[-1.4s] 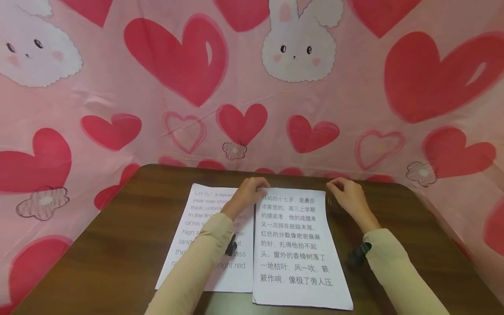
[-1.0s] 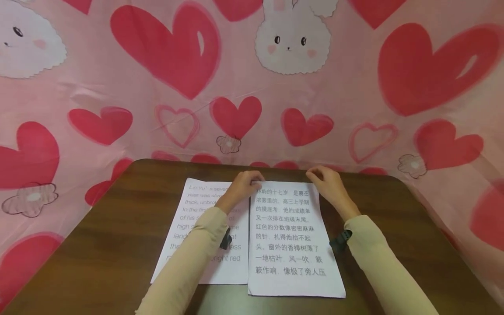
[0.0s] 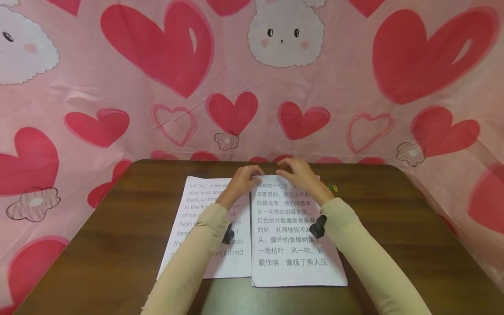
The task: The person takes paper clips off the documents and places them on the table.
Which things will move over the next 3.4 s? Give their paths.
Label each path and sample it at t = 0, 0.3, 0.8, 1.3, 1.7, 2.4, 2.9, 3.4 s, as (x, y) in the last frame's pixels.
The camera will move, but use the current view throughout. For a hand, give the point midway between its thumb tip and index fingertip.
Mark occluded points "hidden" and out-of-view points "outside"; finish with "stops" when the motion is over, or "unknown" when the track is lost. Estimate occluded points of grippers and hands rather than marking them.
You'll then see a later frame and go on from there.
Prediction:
small paper clip: hidden hidden (271, 176) (271, 176) (271, 176) (274, 171) (293, 166) (328, 174)
right hand: (278, 168) (273, 172) (270, 177) (270, 179) (270, 177) (274, 171) (295, 167) (328, 173)

